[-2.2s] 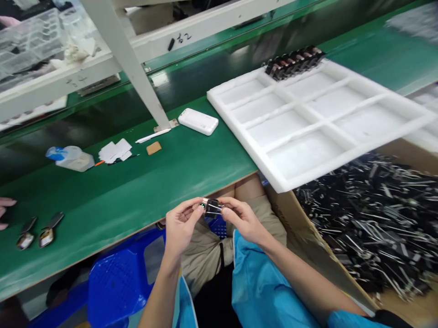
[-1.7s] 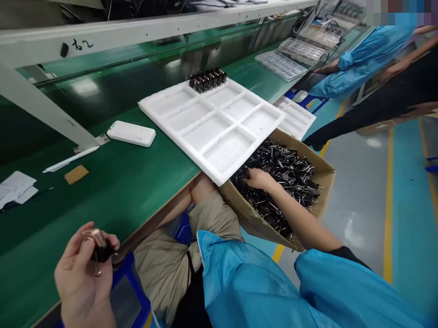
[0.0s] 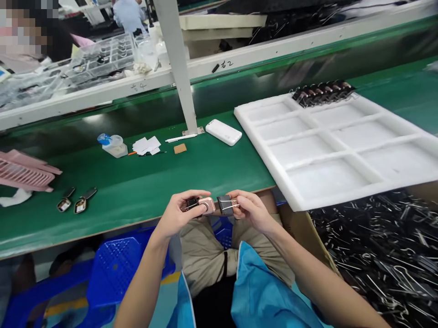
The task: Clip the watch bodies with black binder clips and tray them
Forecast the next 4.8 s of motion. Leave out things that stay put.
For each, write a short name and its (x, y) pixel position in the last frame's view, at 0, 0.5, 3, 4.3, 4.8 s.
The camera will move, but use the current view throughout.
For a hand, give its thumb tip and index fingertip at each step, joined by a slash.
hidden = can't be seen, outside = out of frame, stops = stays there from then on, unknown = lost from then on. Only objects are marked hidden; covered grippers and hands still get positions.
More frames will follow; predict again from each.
black binder clip: (225, 205) (215, 207) hidden hidden hidden
rose-gold watch body: (81, 206) (81, 206) (103, 204) (181, 197) (181, 205)
left hand: (209, 206)/(211, 197) (209, 208)/(212, 200) (112, 200)/(109, 202) (176, 189)/(184, 191) (176, 199)/(184, 198)
right hand: (236, 197)/(226, 202) (223, 203)/(216, 202) (225, 215)/(219, 201) (183, 180)/(185, 190) (179, 187)/(184, 189)

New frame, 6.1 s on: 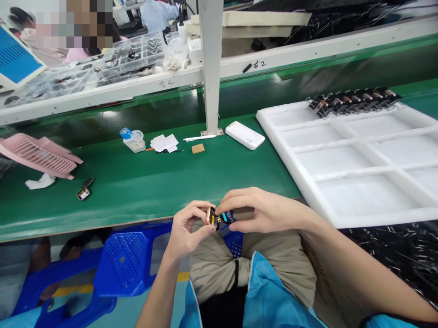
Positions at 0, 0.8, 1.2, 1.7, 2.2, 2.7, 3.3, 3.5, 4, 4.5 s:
right hand: (230, 227)/(215, 218) (232, 221)/(227, 217) (227, 227)/(225, 219) (224, 233)/(223, 221) (225, 232)/(223, 219) (224, 232)/(223, 219) (225, 230)/(222, 219) (225, 229)/(221, 217) (226, 229)/(220, 221) (223, 228)/(214, 222)

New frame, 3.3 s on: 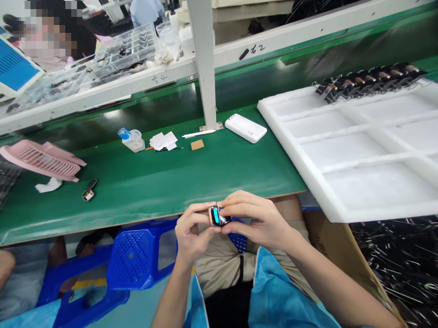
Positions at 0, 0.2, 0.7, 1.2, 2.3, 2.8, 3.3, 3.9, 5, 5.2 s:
rose-gold watch body: (216, 216) (216, 215) (216, 216) (212, 214) (227, 214) (226, 211) (218, 217) (208, 248) (197, 249) (199, 250)
left hand: (220, 227)/(214, 224) (221, 227)/(215, 225) (221, 227)/(216, 224) (216, 223)/(212, 223) (222, 214)/(219, 209) (219, 215)/(215, 206) (216, 218)/(213, 208) (207, 275)/(203, 220) (188, 271)/(198, 222) (188, 274)/(198, 221)
right hand: (223, 229)/(220, 217) (223, 228)/(219, 216) (224, 228)/(218, 220) (221, 226)/(212, 220) (226, 217)/(224, 213) (223, 214)/(222, 208) (231, 211)/(221, 215) (218, 234)/(219, 233) (203, 243)/(206, 244) (205, 245)/(207, 244)

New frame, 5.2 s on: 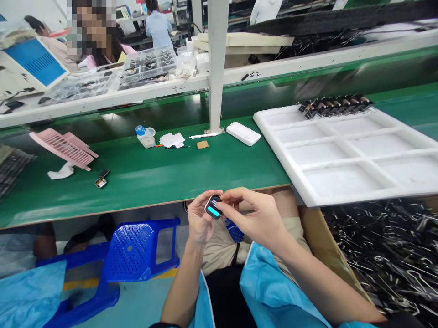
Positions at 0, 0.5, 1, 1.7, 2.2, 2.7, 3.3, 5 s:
rose-gold watch body: (214, 207) (219, 213) (258, 229) (250, 175) (217, 167) (201, 156) (203, 149) (205, 145)
black binder clip: hidden hidden hidden hidden hidden (253, 151) (217, 150) (203, 152)
left hand: (208, 219)/(211, 192) (213, 221)/(214, 195) (254, 222)/(244, 214) (256, 170)/(246, 172) (224, 166)/(219, 164) (205, 156)/(202, 153) (203, 149)/(201, 147) (207, 139)/(206, 138)
right hand: (219, 202)/(220, 202) (217, 211)/(217, 201) (267, 229)/(258, 232) (325, 207)/(324, 209) unknown

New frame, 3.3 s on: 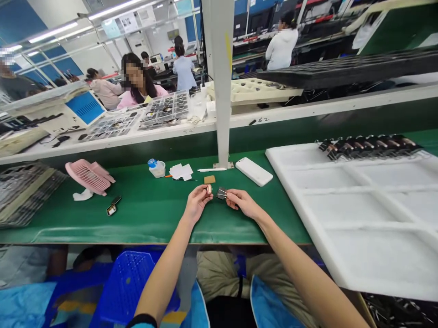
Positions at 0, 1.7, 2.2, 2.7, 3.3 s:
black binder clip: (222, 193) (208, 191) (206, 189) (204, 188) (202, 185)
black binder clip: hidden hidden hidden (264, 208) (221, 186)
left hand: (207, 191)/(207, 186) (213, 179)/(213, 176) unknown

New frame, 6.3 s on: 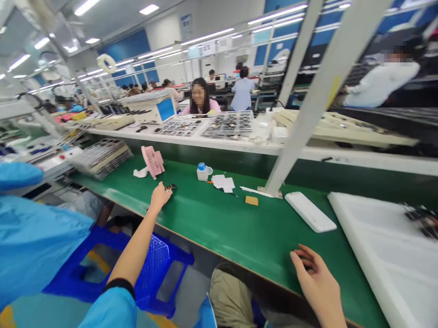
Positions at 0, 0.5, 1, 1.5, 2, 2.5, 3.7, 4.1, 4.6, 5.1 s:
rose-gold watch body: (167, 190) (258, 219) (262, 207) (267, 208) (268, 209) (264, 207) (276, 215) stops
left hand: (170, 191)/(164, 184) (257, 224)/(249, 200) (265, 215)/(256, 199) (261, 201)/(262, 203) (260, 203)/(263, 204) (256, 202)/(259, 206) (270, 216)/(264, 217) (272, 218)/(265, 218) (269, 219)/(264, 217) (267, 220)/(264, 219)
right hand: (291, 251)/(297, 247) (273, 202)/(260, 209) (271, 200)/(272, 205) (276, 200)/(278, 205) (281, 198)/(280, 205) (279, 207)/(279, 211) (280, 224)/(274, 214) (280, 225)/(277, 217) (279, 224)/(278, 218) (280, 223)/(281, 215)

